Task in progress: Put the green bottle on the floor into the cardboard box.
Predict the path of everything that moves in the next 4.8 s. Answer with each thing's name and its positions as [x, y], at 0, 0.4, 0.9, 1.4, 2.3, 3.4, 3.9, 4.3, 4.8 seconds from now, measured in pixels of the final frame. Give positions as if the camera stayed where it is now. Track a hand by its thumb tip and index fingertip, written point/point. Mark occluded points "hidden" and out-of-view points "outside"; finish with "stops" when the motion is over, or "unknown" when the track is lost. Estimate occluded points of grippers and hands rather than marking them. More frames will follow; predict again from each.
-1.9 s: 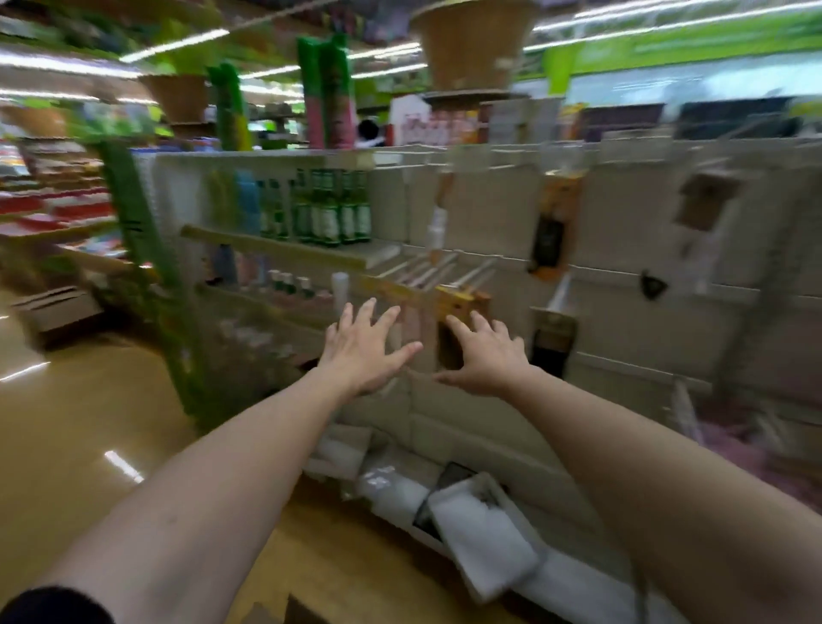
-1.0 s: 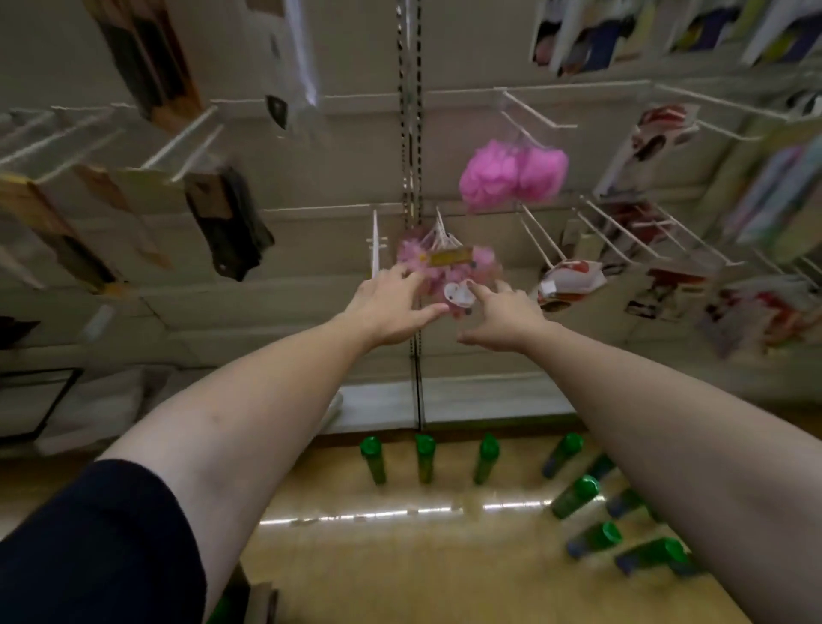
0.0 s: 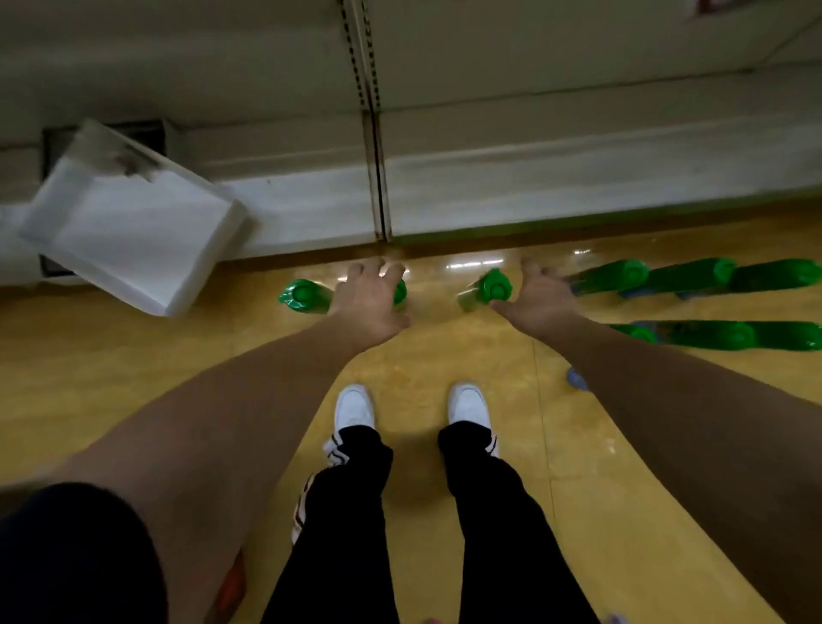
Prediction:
green spray can with yellow label: [399, 292] [399, 291] [393, 286] [293, 189] hidden hidden outside outside outside
green spray can: [485, 289] [472, 289] [474, 287] [517, 228] hidden hidden outside outside [41, 621]
left hand: [409, 318]/[398, 266] [400, 314]/[402, 264] [389, 303]/[392, 268] [291, 196]/[259, 30] unknown
right hand: [489, 299]/[524, 264] [457, 296]/[485, 263] [479, 295]/[487, 265] [515, 207]/[498, 44] unknown

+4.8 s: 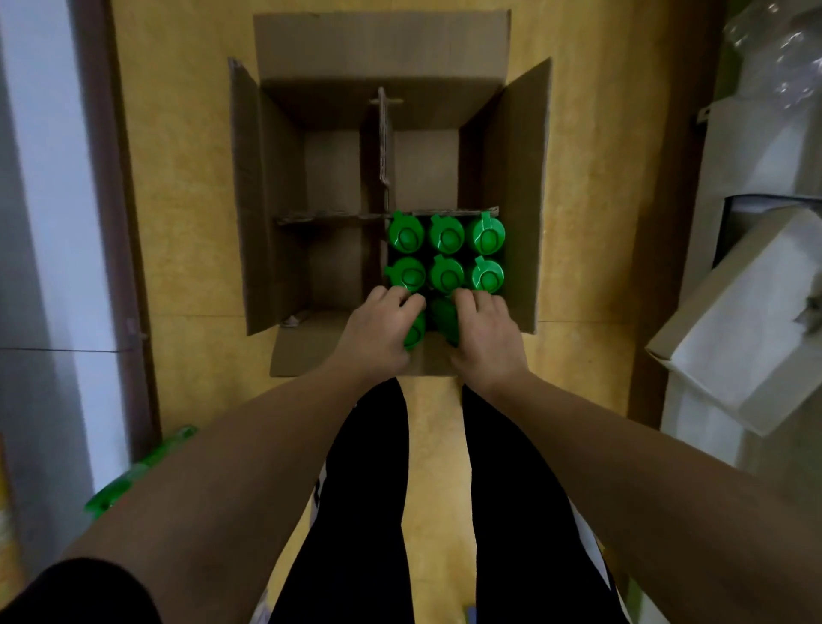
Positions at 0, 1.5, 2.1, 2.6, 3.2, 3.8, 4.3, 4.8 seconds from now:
left hand: [410, 342]/[416, 306] [424, 292]/[406, 247] unknown
right hand: [454, 343]/[457, 300] [435, 284]/[459, 237] unknown

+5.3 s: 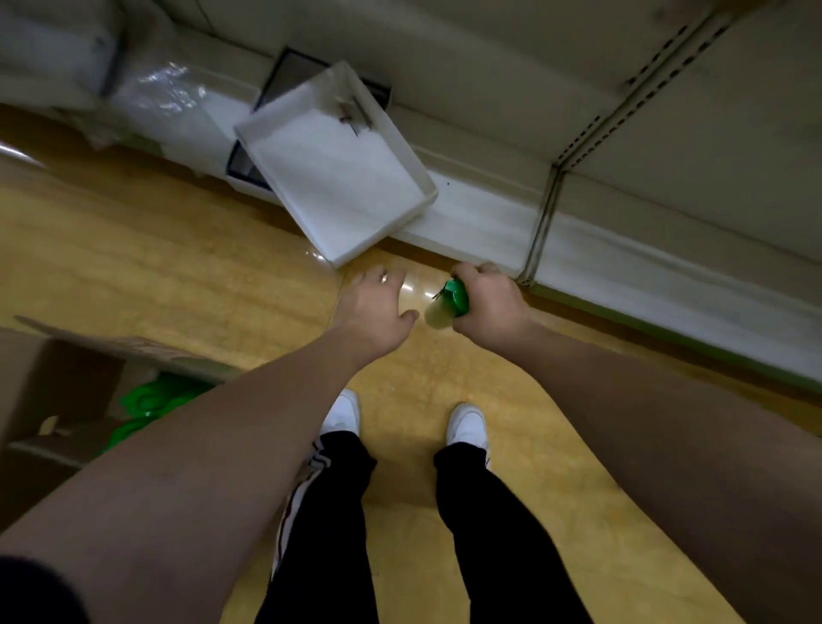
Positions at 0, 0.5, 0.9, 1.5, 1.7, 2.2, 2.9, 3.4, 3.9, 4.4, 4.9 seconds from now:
green spray can with yellow label: [448, 301] [248, 252] hidden hidden hidden outside [99, 495] [177, 453] [209, 432] [149, 470] hidden
right hand: [457, 320]/[453, 272] [269, 237]/[135, 39] unknown

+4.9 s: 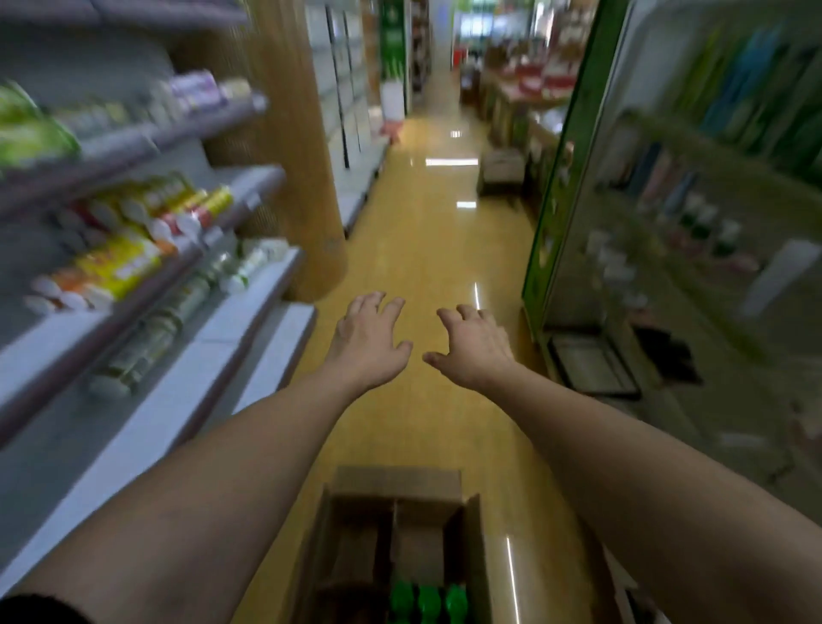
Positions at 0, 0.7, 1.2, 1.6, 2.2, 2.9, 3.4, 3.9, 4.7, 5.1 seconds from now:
left hand: [411, 336]/[396, 294] [621, 282]/[624, 204] unknown
right hand: [422, 350]/[442, 308] [633, 323]/[722, 250] unknown

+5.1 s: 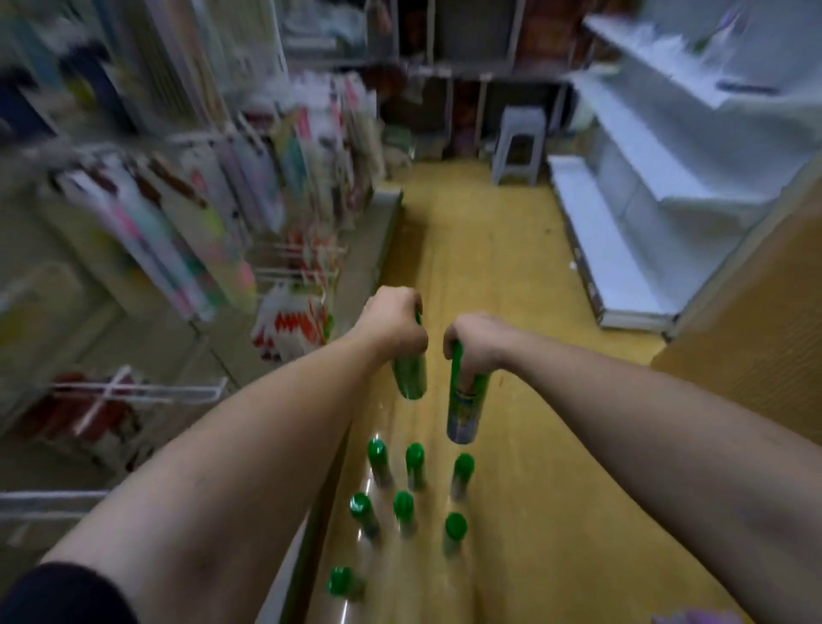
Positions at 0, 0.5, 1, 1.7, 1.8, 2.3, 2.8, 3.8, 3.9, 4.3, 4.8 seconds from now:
green spray can with blue base: [410, 364] [348, 235] [127, 502] hidden hidden hidden hidden outside outside outside hidden
green spray can with blue base: [466, 396] [456, 259] [316, 400] hidden hidden hidden hidden outside outside outside hidden
left hand: [422, 342]/[422, 315] [373, 162]/[351, 119] [93, 412]/outside unknown
right hand: [461, 390]/[449, 361] [456, 212]/[432, 177] [279, 372]/[215, 335] unknown

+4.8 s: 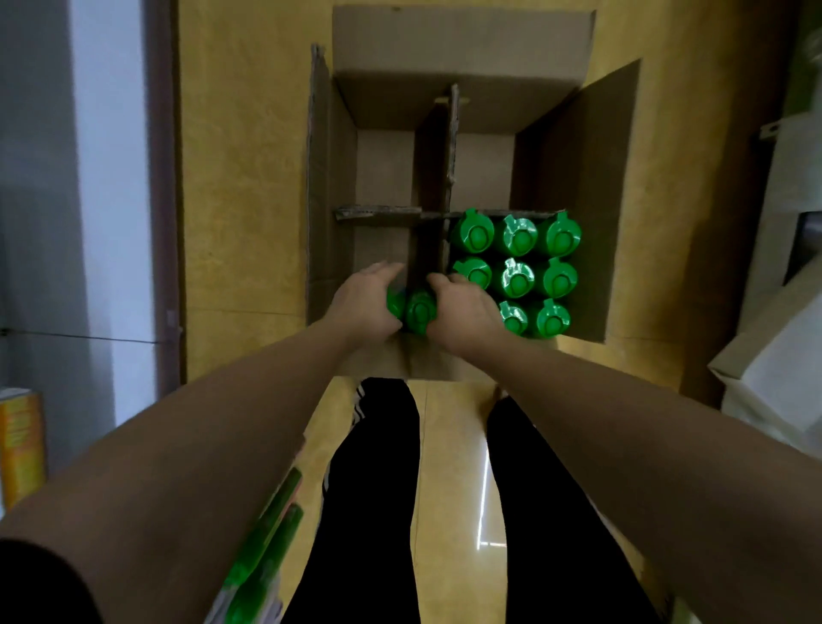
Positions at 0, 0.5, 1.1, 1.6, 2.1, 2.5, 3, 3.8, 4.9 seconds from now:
green spray can with blue base: [394, 305] [456, 529] hidden hidden hidden hidden hidden hidden hidden
green spray can with blue base: [420, 310] [537, 528] hidden hidden hidden hidden hidden hidden hidden

